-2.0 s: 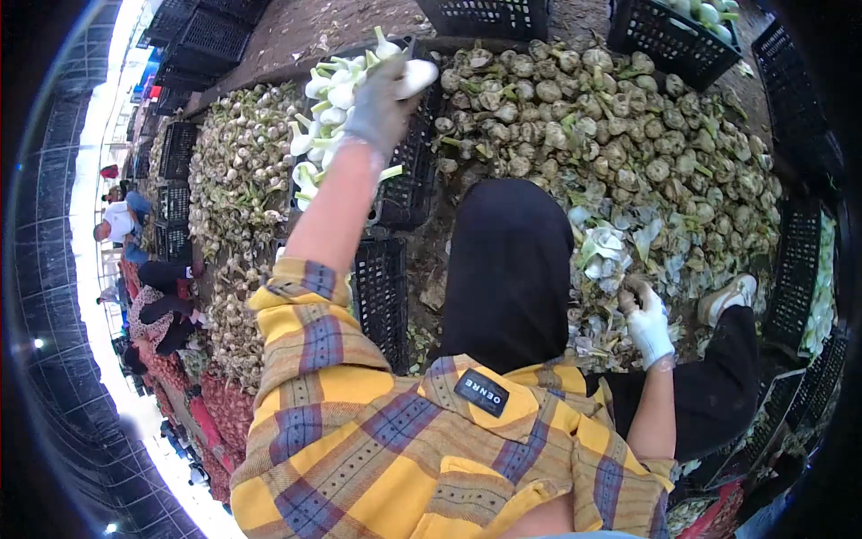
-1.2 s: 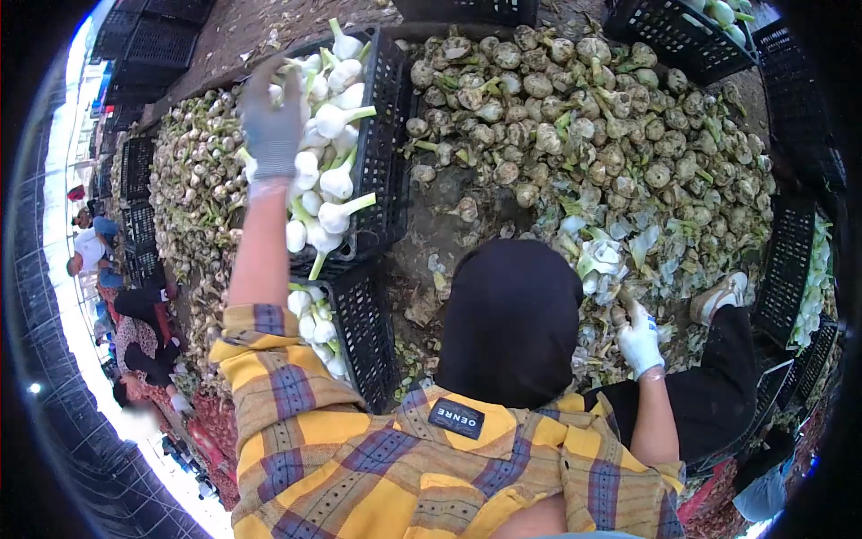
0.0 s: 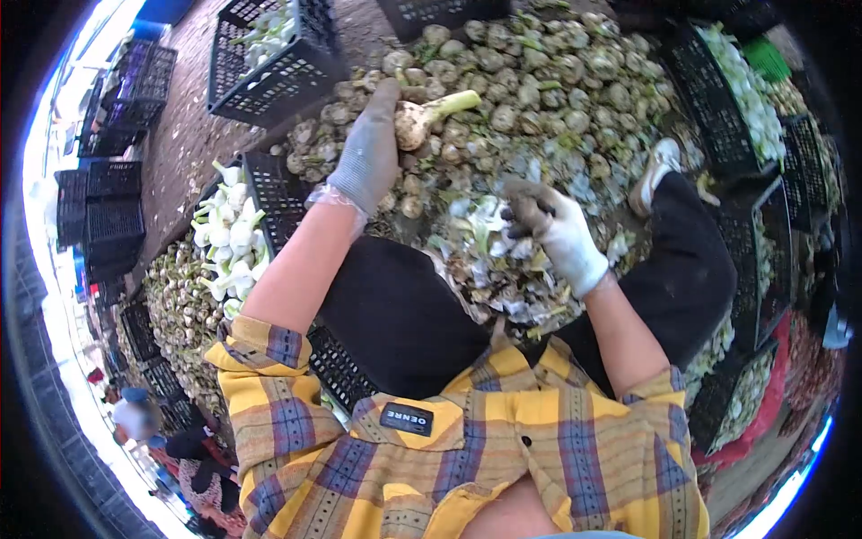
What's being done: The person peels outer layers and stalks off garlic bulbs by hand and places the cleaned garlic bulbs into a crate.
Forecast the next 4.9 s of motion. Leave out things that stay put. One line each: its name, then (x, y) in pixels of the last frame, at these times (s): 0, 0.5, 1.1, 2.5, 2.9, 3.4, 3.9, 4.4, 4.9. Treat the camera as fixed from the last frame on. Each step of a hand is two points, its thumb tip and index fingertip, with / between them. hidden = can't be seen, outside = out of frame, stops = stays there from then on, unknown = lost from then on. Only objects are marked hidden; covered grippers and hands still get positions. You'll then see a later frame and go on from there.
garlic bulb with green stalk: (411, 125) (552, 213) (540, 211) (541, 202) (543, 207) (532, 200) (536, 218) (547, 228) (541, 215)
left hand: (392, 90)/(422, 101) (550, 185)/(557, 178) (526, 172)/(547, 176) (554, 193)/(549, 196) (562, 204)/(544, 185) (527, 174)/(538, 180) (532, 180)/(545, 187) (565, 200)/(562, 206) (538, 182)/(547, 174)
right hand: (522, 206)/(512, 189) (572, 211)/(558, 210) (565, 206)/(553, 202) (584, 204)/(572, 190) (579, 212)/(572, 198) (603, 202)/(589, 187) (559, 225)/(554, 215) (561, 229)/(552, 220) (578, 210)/(567, 205)

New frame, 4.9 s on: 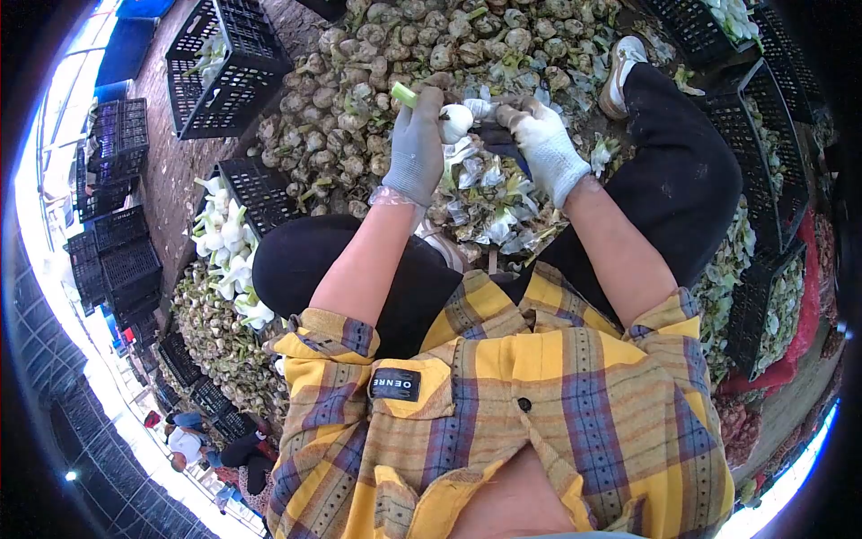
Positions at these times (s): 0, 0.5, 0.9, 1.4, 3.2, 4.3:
garlic bulb with green stalk: (454, 121) (456, 115) (452, 127) (457, 131) (428, 128) hidden
left hand: (434, 89)/(451, 81) (437, 85)/(441, 89) (421, 80)/(439, 74) (438, 87)/(449, 90) (411, 105)/(427, 110) (361, 123)/(336, 106)
right hand: (494, 106)/(488, 107) (499, 106)/(498, 101) (482, 103)/(472, 119) (477, 129)/(476, 127) (457, 188)/(459, 168) (448, 186)/(451, 170)

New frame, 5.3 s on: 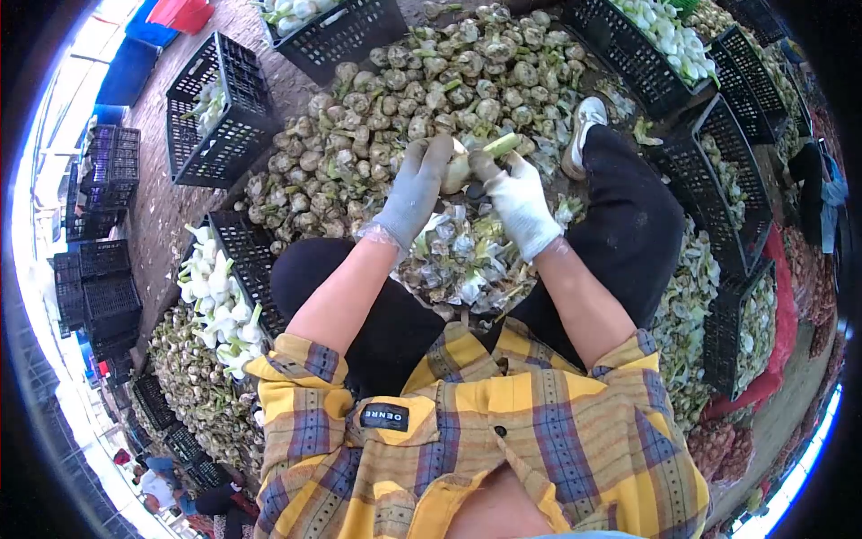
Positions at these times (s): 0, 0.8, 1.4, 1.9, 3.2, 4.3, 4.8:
large garlic bulb with thick green stalk: (457, 170) (427, 159) (439, 171) (440, 174) (436, 177) (447, 181) (418, 168)
left hand: (447, 138)/(443, 139) (401, 139)/(410, 125) (420, 149)/(430, 135) (440, 167)/(439, 153) (443, 164)/(433, 154) (432, 164)/(447, 164) (394, 148)/(416, 149)
right hand: (472, 155)/(474, 155) (476, 165)/(469, 160) (462, 155)/(457, 153) (467, 170)/(463, 162) (470, 172)/(471, 162) (481, 166)/(472, 164) (499, 155)/(492, 149)

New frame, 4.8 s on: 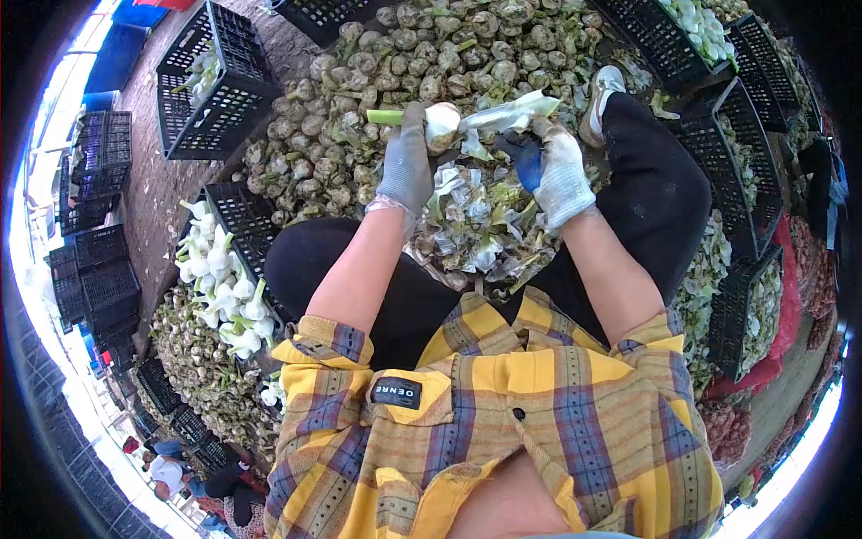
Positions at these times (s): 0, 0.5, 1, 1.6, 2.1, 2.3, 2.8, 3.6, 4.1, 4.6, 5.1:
large garlic bulb with thick green stalk: (440, 127) (446, 143) (464, 154) (462, 149) (464, 139) (460, 146) (468, 150) (458, 149) (467, 153) (466, 149) (472, 155)
left hand: (414, 104)/(438, 106) (406, 102)/(444, 118) (443, 110)/(474, 133) (428, 103)/(460, 117) (435, 105)/(463, 105) (433, 102)/(456, 113) (443, 105)/(466, 123) (440, 110)/(461, 124) (453, 109)/(469, 127) (446, 114)/(461, 118) (462, 122)/(460, 125)
right hand: (531, 115)/(522, 109) (481, 172)/(489, 163) (488, 154)/(483, 155) (500, 141)/(498, 141) (522, 131)/(516, 118) (508, 131)/(491, 129) (492, 144)/(485, 148) (501, 139)/(484, 141) (494, 147)/(484, 142) (510, 140)/(507, 139) (493, 146)/(486, 147)

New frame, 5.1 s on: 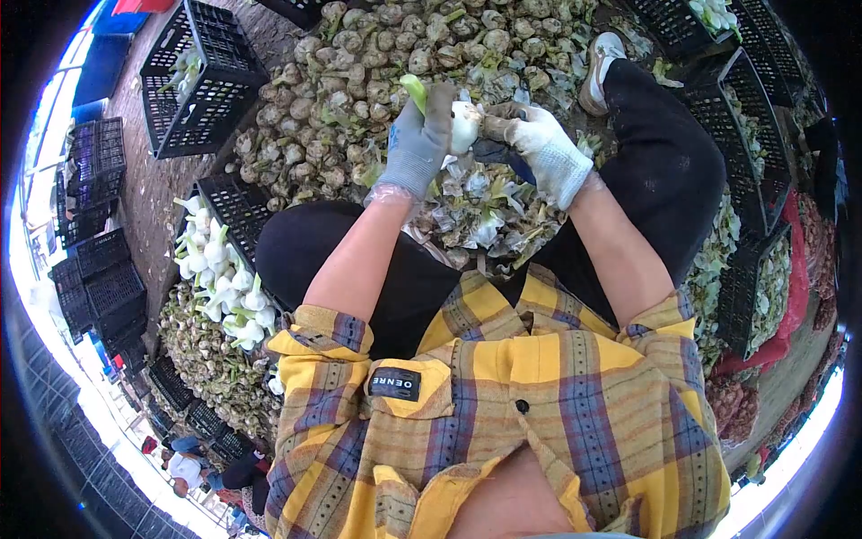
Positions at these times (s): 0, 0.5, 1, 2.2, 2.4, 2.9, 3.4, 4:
large garlic bulb with thick green stalk: (462, 127) (462, 128) (456, 119) (434, 112) (428, 113) (415, 107) (429, 113) (389, 102)
left hand: (449, 91)/(448, 96) (462, 96)/(458, 93) (444, 88)/(446, 90) (397, 78)/(433, 86) (394, 80)/(432, 88) (391, 85)/(409, 80) (428, 98)/(419, 85) (341, 88)/(373, 80)
right hand: (484, 116)/(477, 117) (484, 117)/(477, 119) (481, 122)/(480, 116) (502, 103)/(495, 105) (478, 112)/(494, 87) (448, 153)/(483, 153) (436, 157)/(445, 146) (467, 139)/(469, 125)

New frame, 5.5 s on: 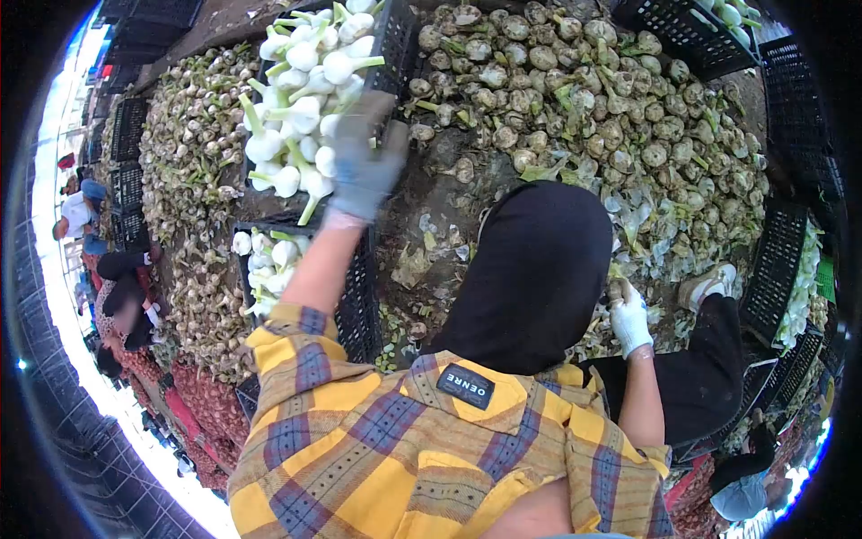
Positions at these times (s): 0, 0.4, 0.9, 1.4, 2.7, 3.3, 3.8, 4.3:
small garlic bulb with thin pale stalk: hidden hidden (463, 123) (714, 223) (705, 281) (704, 248) (702, 294) (698, 287)
left hand: (400, 126)/(387, 97) (436, 141)/(425, 120) (469, 105)/(457, 111) (747, 198)/(731, 188) (728, 285)/(712, 270) (718, 217)/(707, 247) (729, 289)/(719, 271) (726, 271)/(710, 277)
right hand: (613, 285)/(617, 281) (611, 278)/(612, 278) (620, 266)/(617, 259) (727, 295)/(719, 271) (712, 296)/(711, 282) (678, 309)/(673, 293) (717, 299)/(708, 279) (710, 301)/(709, 283)

